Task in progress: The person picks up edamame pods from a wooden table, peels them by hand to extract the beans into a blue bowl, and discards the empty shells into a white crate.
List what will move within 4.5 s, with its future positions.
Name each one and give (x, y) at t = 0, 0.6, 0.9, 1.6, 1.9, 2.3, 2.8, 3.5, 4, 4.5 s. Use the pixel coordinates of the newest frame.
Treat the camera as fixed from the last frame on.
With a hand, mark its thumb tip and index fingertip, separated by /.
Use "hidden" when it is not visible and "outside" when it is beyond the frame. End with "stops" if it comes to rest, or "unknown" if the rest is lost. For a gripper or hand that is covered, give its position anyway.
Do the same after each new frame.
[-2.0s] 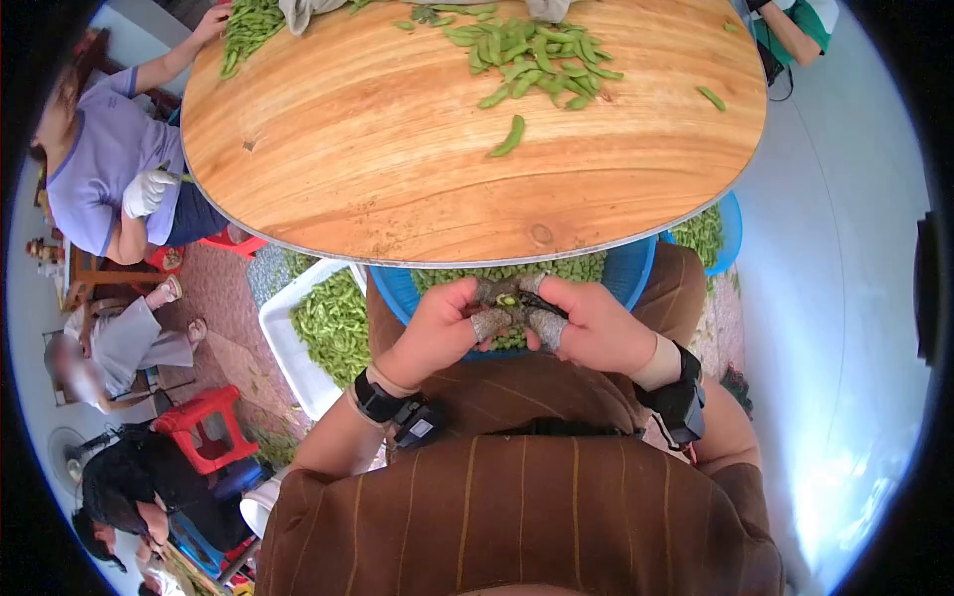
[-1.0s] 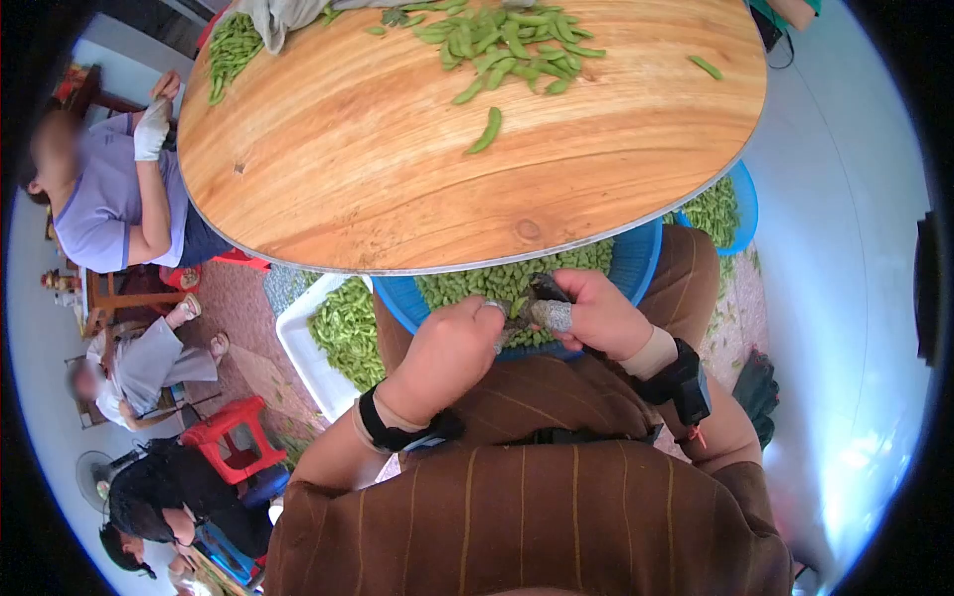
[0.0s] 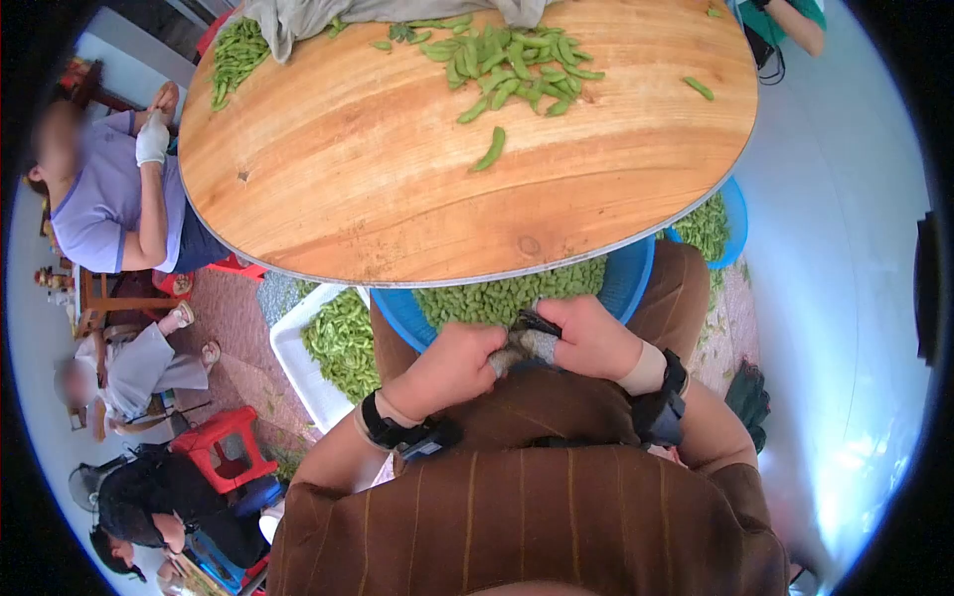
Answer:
small black cutting tool: (540, 323) (527, 201) (506, 123) (585, 253) (592, 285) (593, 283) (583, 287) (582, 303) (561, 314) (551, 330)
green edamame pod: (492, 150) (492, 150) (498, 138) (538, 261) (558, 283) (547, 304) (545, 269) (552, 298) (541, 311) (517, 328)
left hand: (508, 351)/(506, 355) (480, 379)/(479, 341) (607, 341)/(620, 320) (509, 290)/(522, 290) (528, 298)/(538, 289) (531, 318)/(547, 328) (531, 306)/(538, 295) (541, 325)/(545, 332) (529, 340)/(523, 346) (494, 333)/(509, 353)
right hand: (533, 331)/(545, 323) (519, 212)/(537, 196) (496, 147)/(523, 138) (555, 277)/(558, 240) (574, 311)/(561, 285) (573, 304)/(563, 295) (580, 318)/(563, 302) (580, 323)/(557, 311) (562, 330)/(542, 323) (558, 345)/(538, 344)

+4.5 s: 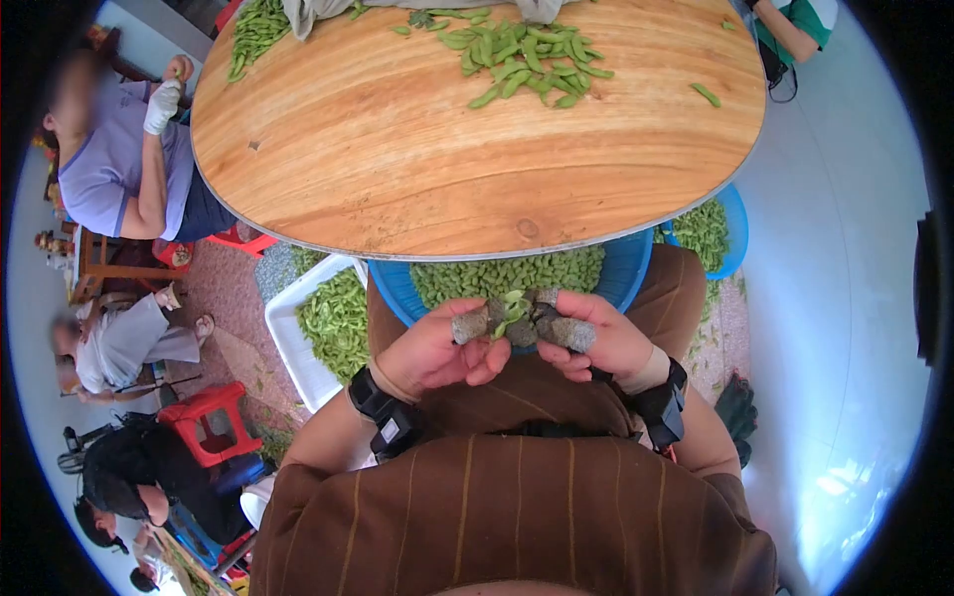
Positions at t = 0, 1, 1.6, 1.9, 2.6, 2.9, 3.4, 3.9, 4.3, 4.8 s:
small black cutting tool: (544, 311) (556, 323) (548, 317) (537, 350) (567, 310) (693, 123) (751, 152) (622, 46) (503, 116) (598, 208)
green edamame pod: (511, 308) (520, 374) (509, 345) hidden hidden hidden hidden hidden hidden hidden
green edamame pod: (707, 94) (707, 94) (707, 94) (707, 94) (707, 94) (707, 94) (737, 150) (599, 64) (581, 67) (581, 67)
bunch of edamame pods: (537, 74) (537, 74) (537, 74) (537, 74) (537, 74) (537, 74) (537, 74) (537, 74) (464, 136) (477, 138)
green edamame pod: hidden hidden hidden hidden hidden hidden hidden (458, 89) (458, 89) (382, 148)
left hand: (489, 310)/(502, 331) (505, 374)/(501, 390) (481, 351)/(489, 327) (494, 369)/(509, 325) (341, 335)/(345, 317) (393, 241)/(399, 220) (381, 239)/(390, 210) (380, 238)/(374, 226) (379, 235)/(377, 221) (371, 186)/(362, 168)
right hand: (551, 326)/(531, 324) (544, 350)/(548, 347) (533, 347)/(544, 332) (518, 381)/(541, 349) (561, 329)/(567, 310) (679, 131)/(686, 122) (743, 159)/(751, 157) (597, 53)/(614, 50) (493, 148)/(485, 100) (569, 223)/(575, 182)

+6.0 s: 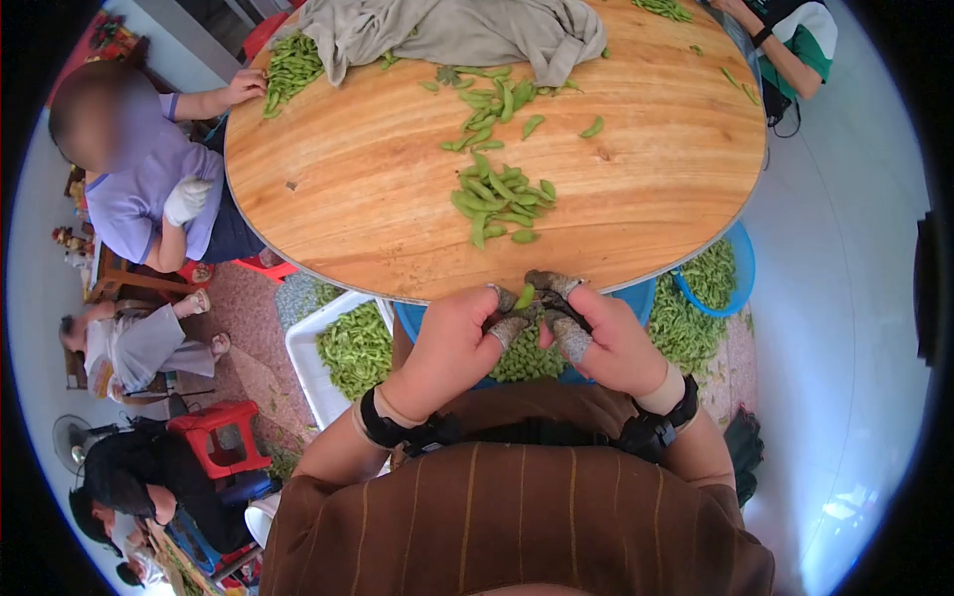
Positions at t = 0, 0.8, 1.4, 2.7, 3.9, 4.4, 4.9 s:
small black cutting tool: (563, 308) (569, 321) (556, 336) (562, 274) (551, 314) (547, 307) (552, 337)
green edamame pod: (525, 297) (527, 316) (531, 342) hidden hidden hidden hidden
green edamame pod: (523, 237) (523, 237) (523, 237) (539, 270) (518, 303) (517, 305) (519, 326)
left hand: (501, 325)/(515, 307) (516, 339)/(507, 325) (507, 364)/(508, 360) (451, 331)/(453, 327) (487, 331)/(506, 322) (501, 322)/(508, 320) (493, 330)/(509, 332)
right hand: (565, 332)/(537, 295) (562, 341)/(546, 340) (560, 354)/(563, 335) (547, 288)/(553, 269) (542, 337)/(527, 300) (544, 326)/(518, 317) (545, 348)/(532, 325)

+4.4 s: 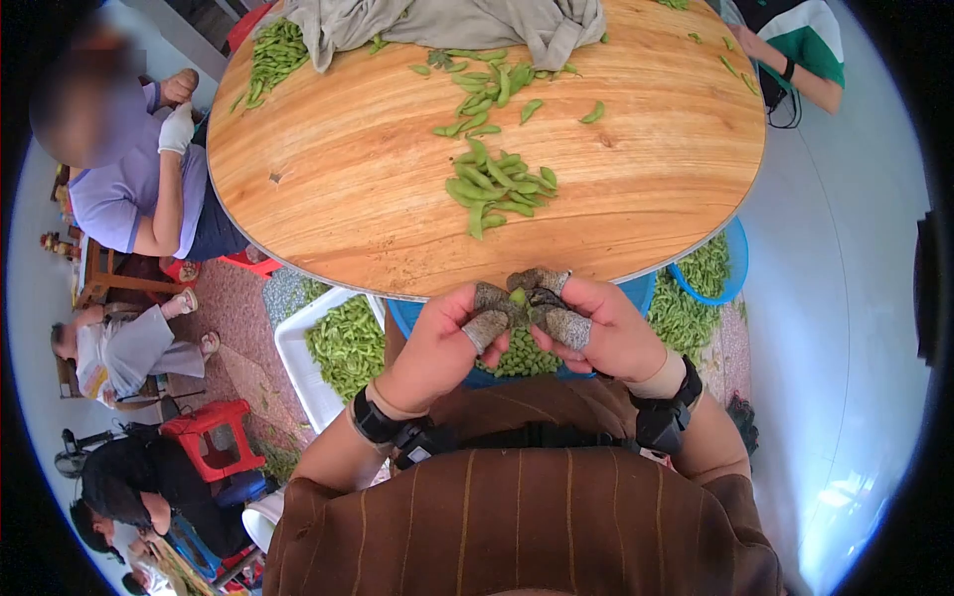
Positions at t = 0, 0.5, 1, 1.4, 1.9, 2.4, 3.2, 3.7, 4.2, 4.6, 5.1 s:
small black cutting tool: (553, 302) (556, 333) (539, 335) (565, 174) (591, 198) (606, 269) (588, 314) (568, 318) (532, 346) (557, 191) (580, 287)
green edamame pod: (519, 299) (519, 322) (473, 321) hidden hidden hidden hidden hidden hidden hidden hidden
green edamame pod: (549, 177) (549, 177) (549, 177) (549, 177) (567, 217) (552, 276) (548, 297) (529, 332) (468, 347) hidden hidden
green edamame pod: hidden hidden hidden hidden (541, 191) (541, 191) (541, 191) (541, 191) (541, 191) (537, 187) (519, 258)
left hand: (503, 318)/(510, 316) (493, 327)/(511, 328) (457, 331)/(470, 341) (355, 340)/(352, 334) (459, 335)/(449, 328) (533, 299)/(538, 285) (515, 291)/(533, 317) (505, 332)/(533, 336) (454, 346)/(459, 363) (380, 338)/(370, 321) (510, 290)/(525, 263)
right hand: (550, 323)/(522, 313) (548, 345)/(534, 321) (527, 349)/(532, 328) (564, 188)/(569, 170) (575, 216)/(596, 217) (583, 295)/(578, 262) (568, 327)/(555, 287) (545, 340)/(543, 315) (545, 351)/(529, 330) (560, 202)/(567, 187) (554, 304)/(549, 273)

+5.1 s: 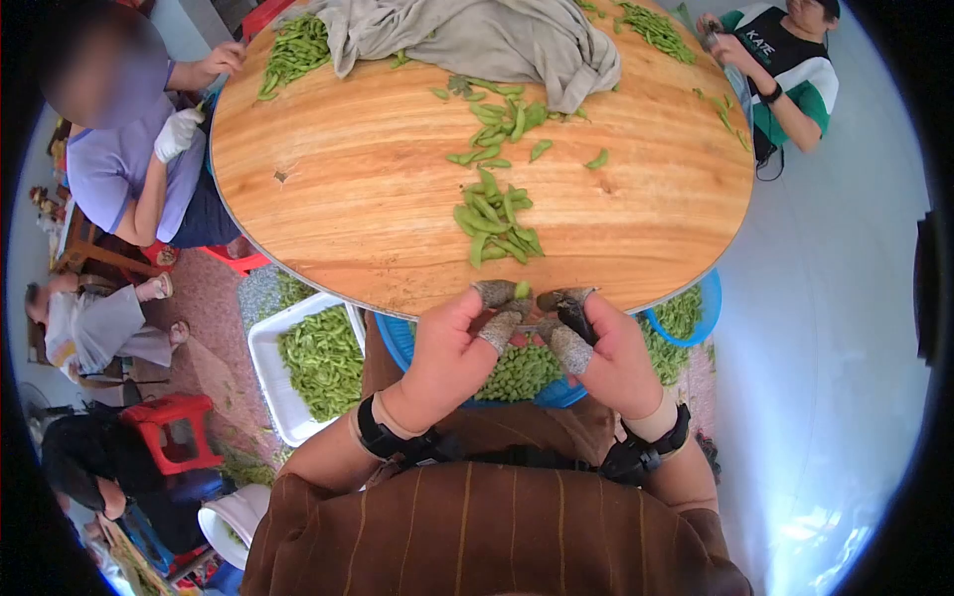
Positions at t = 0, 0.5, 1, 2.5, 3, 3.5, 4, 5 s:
small black cutting tool: (577, 322) (568, 322) (566, 335) (578, 345) (568, 340) (558, 357) (568, 358) (562, 340)
green edamame pod: (522, 291) (533, 308) (523, 338) (511, 335) (517, 365) (524, 374) (521, 369) (512, 356)
left hand: (513, 319)/(528, 295) (515, 334)/(528, 324) (504, 342)/(519, 342) (499, 329)/(516, 351) (518, 344)/(526, 365) (521, 365)/(524, 379) (509, 354)/(515, 375) (508, 360)/(503, 348)
right hand: (552, 335)/(550, 307) (558, 340)/(538, 317) (555, 349)/(533, 321) (552, 367)/(547, 354) (548, 362)/(540, 363) (541, 383)/(541, 361) (542, 379)/(533, 361) (531, 362)/(524, 349)

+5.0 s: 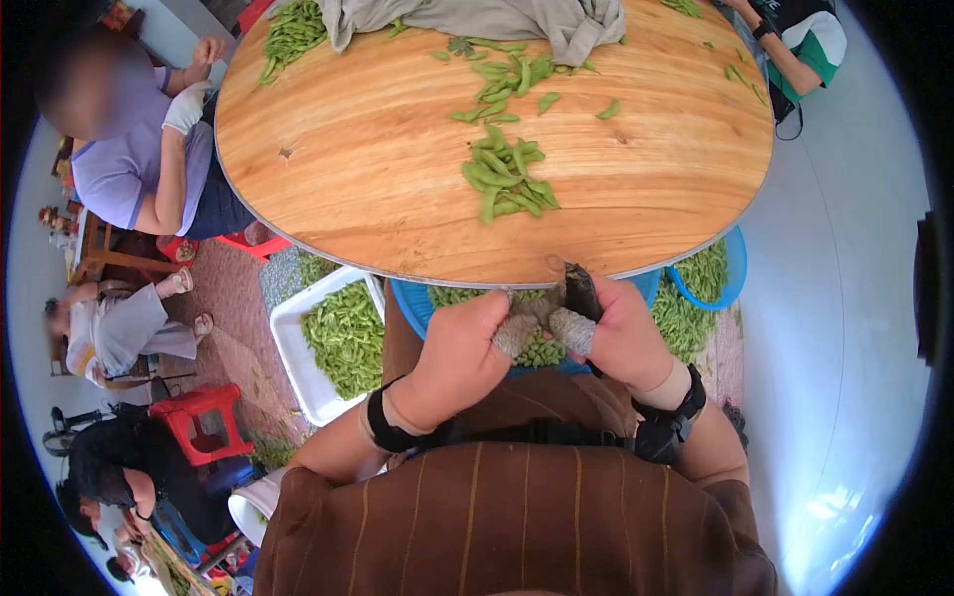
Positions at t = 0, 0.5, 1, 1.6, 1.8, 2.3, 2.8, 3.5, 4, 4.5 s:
small black cutting tool: (581, 294) (596, 301) (675, 327) (591, 322) (589, 324) (597, 318) (612, 305) (567, 342) (591, 313) (583, 331)
green edamame pod: (529, 314) (520, 300) (541, 308) (552, 340) (553, 346) (550, 332) (545, 353) (536, 297) (552, 341) (544, 332)
left hand: (524, 319)/(519, 306) (497, 299)/(512, 316) (522, 334)/(525, 343) (522, 360)/(540, 369) (521, 372)/(542, 377) (524, 357)/(537, 366) (518, 374)/(529, 378) (528, 318)/(543, 320) (534, 361)/(541, 367) (537, 342)/(538, 344)
right hand: (548, 319)/(541, 305) (576, 318)/(567, 314) (680, 340)/(683, 331) (563, 351)/(566, 328) (564, 350)/(565, 329) (566, 338)/(559, 317) (593, 306)/(583, 313) (559, 357)/(555, 343) (564, 325)/(562, 328) (569, 333)/(574, 313)

